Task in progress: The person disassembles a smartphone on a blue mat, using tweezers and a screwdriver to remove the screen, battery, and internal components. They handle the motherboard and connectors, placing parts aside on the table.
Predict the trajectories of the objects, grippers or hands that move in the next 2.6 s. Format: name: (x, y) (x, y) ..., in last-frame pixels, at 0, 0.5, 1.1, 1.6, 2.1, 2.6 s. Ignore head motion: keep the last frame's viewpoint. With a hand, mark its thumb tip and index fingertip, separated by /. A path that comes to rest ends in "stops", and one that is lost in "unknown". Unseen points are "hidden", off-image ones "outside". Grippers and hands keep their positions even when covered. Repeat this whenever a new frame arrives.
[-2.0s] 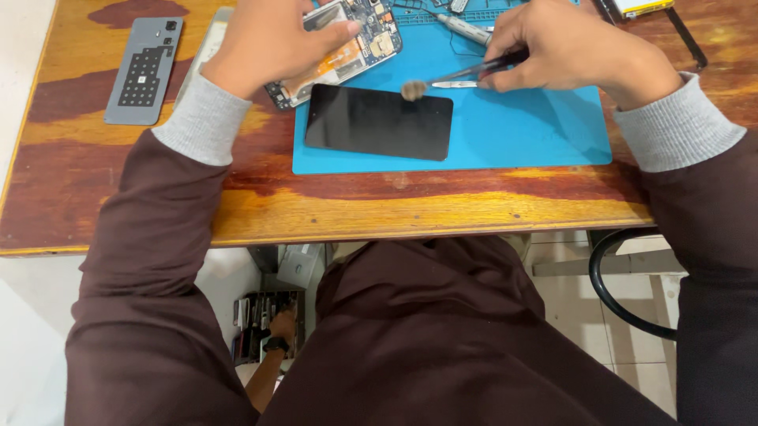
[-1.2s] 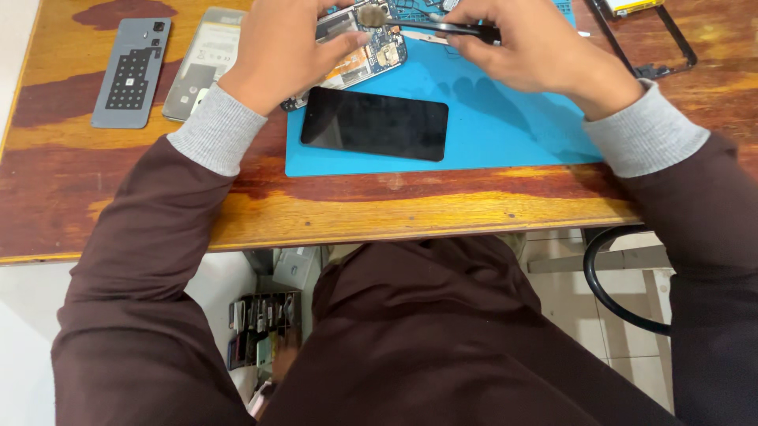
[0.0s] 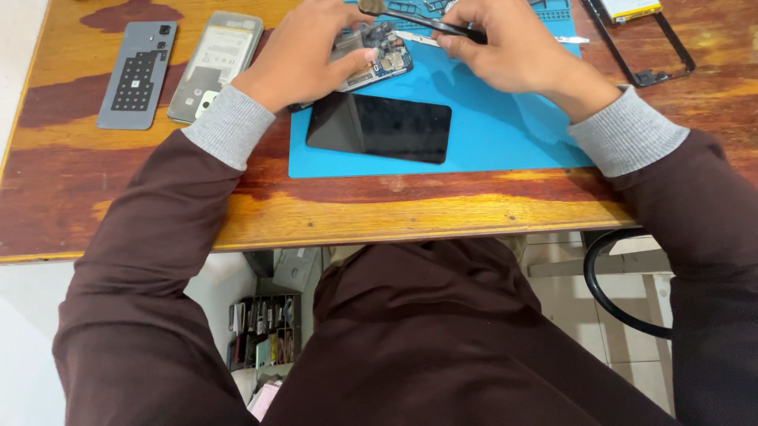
opened phone chassis with orange flex cable: (353, 64) (372, 62) (373, 61) (348, 72) (356, 72) (361, 74)
black cleaning brush: (429, 22) (433, 25) (440, 23) (419, 47) (416, 46) (405, 44)
left hand: (374, 54)/(365, 22) (407, 82)/(394, 23) (403, 75)/(395, 32) (373, 41)/(372, 8) (392, 33)/(404, 14) (396, 34)/(399, 4)
right hand: (442, 43)/(448, 41) (447, 44)/(451, 37) (454, 43)/(462, 31) (449, 56)/(448, 41) (439, 53)/(442, 33) (423, 51)/(422, 29)

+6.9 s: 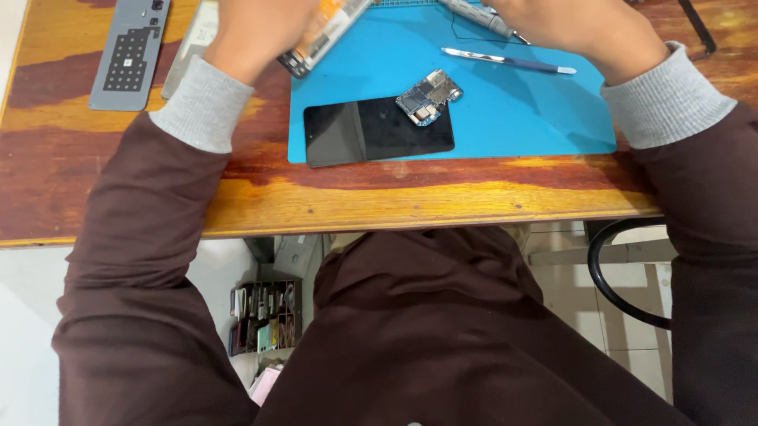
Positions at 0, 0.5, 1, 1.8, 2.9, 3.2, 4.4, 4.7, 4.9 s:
black cleaning brush: hidden hidden outside outside (446, 2) (452, 19) outside outside outside

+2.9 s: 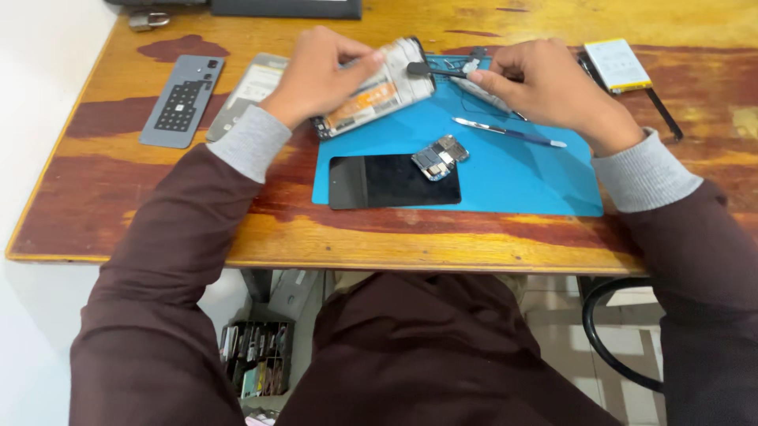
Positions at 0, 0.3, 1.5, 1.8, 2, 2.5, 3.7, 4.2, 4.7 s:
opened phone chassis with orange flex cable: (374, 92) (367, 89) (377, 86) (376, 87) (380, 88) (379, 84) (380, 87) (378, 85) (376, 55)
black cleaning brush: (459, 73) (463, 87) (461, 70) (465, 58) (471, 67) (456, 96) (434, 106) (421, 112) (475, 50)
left hand: (382, 59)/(375, 56) (383, 58)/(376, 51) (387, 57)/(379, 52) (387, 59)/(381, 55) (392, 60)/(383, 56) (390, 59)/(383, 55) (392, 59)/(380, 55) (389, 57)/(380, 54) (351, 26)/(346, 45)
right hand: (474, 77)/(497, 88) (475, 87)/(500, 95) (467, 78)/(492, 86) (476, 70)/(502, 79) (486, 69)/(509, 80) (466, 97)/(495, 102) (445, 110)/(470, 108) (432, 115)/(454, 109) (488, 61)/(502, 52)

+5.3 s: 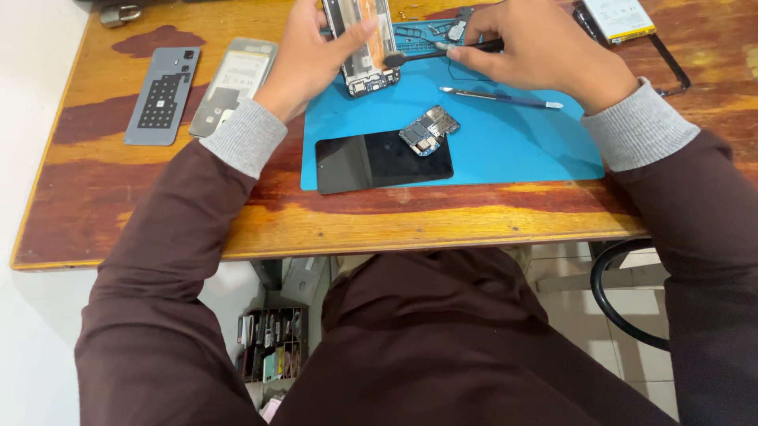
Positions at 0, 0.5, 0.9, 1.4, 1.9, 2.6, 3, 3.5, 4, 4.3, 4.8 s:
black cleaning brush: (445, 52) (455, 10) (460, 76) (466, 75) (468, 72) (434, 41) (432, 39) (427, 38) (444, 28) (474, 25) (444, 25)
blue-handled metal pry tool: (501, 97) (501, 97) (497, 98) (513, 102) (496, 83) (464, 75) (467, 74) (456, 76) (465, 68) (475, 58) (467, 61)
left hand: (365, 28)/outside (364, 37)/outside (364, 40)/(347, 14) (373, 49)/(367, 27) (373, 46)/(369, 29) (373, 47)/(369, 29) (373, 47)/(367, 30) (382, 54)/(378, 38) (380, 42)/(368, 29) (380, 38)/(369, 24) (381, 31)/(371, 17)
right hand: (455, 59)/(473, 49) (462, 46)/(481, 40) (494, 103)/(495, 87) (502, 103)/(512, 81) (500, 91)/(498, 70) (450, 67)/(451, 77) (449, 65)/(453, 80) (446, 67)/(449, 79) (453, 58)/(458, 75) (464, 45)/(472, 64) (463, 62)/(469, 69)

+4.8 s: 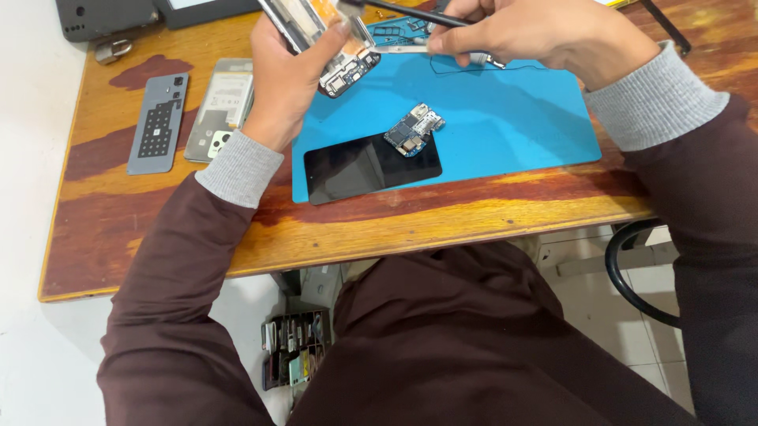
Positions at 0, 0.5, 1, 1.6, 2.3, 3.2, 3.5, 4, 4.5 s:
opened phone chassis with orange flex cable: (322, 33) (330, 44) (334, 45) (329, 43) (329, 42) (325, 45) (337, 43) (342, 41) (320, 37)
black cleaning brush: (411, 13) (416, 38) (413, 41) (409, 44) (406, 37) (398, 38) (399, 44) (393, 57) (395, 25)
blue-handled metal pry tool: (438, 49) (437, 55) (433, 56) (429, 58) (429, 61) (421, 57) (423, 58) (424, 62) (452, 43)
left hand: (344, 29)/(333, 16) (344, 51)/(339, 28) (344, 56)/(340, 28) (342, 46)/(335, 25) (344, 53)/(340, 30) (340, 38)/(324, 29) (349, 61)/(332, 32) (360, 68)/(345, 33) (335, 37)/(315, 23)
right hand: (435, 49)/(445, 55) (434, 55)/(437, 55) (433, 56)/(436, 50) (427, 62)/(431, 58) (424, 59)/(432, 65) (416, 58)/(434, 56) (419, 62)/(432, 34) (414, 70)/(427, 51) (405, 47)/(436, 47)

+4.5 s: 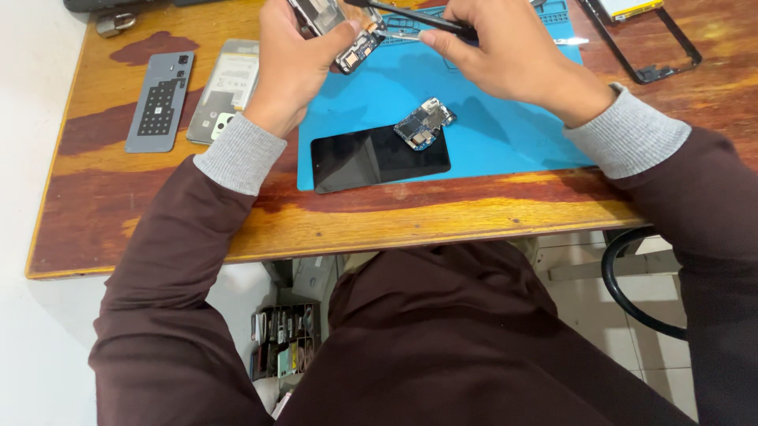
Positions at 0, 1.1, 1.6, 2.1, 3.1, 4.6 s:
opened phone chassis with orange flex cable: (341, 24) (351, 33) (356, 39) (361, 33) (351, 27) (343, 37)
black cleaning brush: (417, 17) hidden (420, 26) (431, 23) (455, 15) (494, 9)
blue-handled metal pry tool: (474, 39) hidden (472, 44) (470, 41) (466, 35) (457, 47)
left hand: (357, 24)/(337, 9) (359, 23)/(345, 16) (372, 41)/(351, 13) (368, 33)/(358, 16) (348, 23)/(332, 1) (349, 23)/(343, 12)

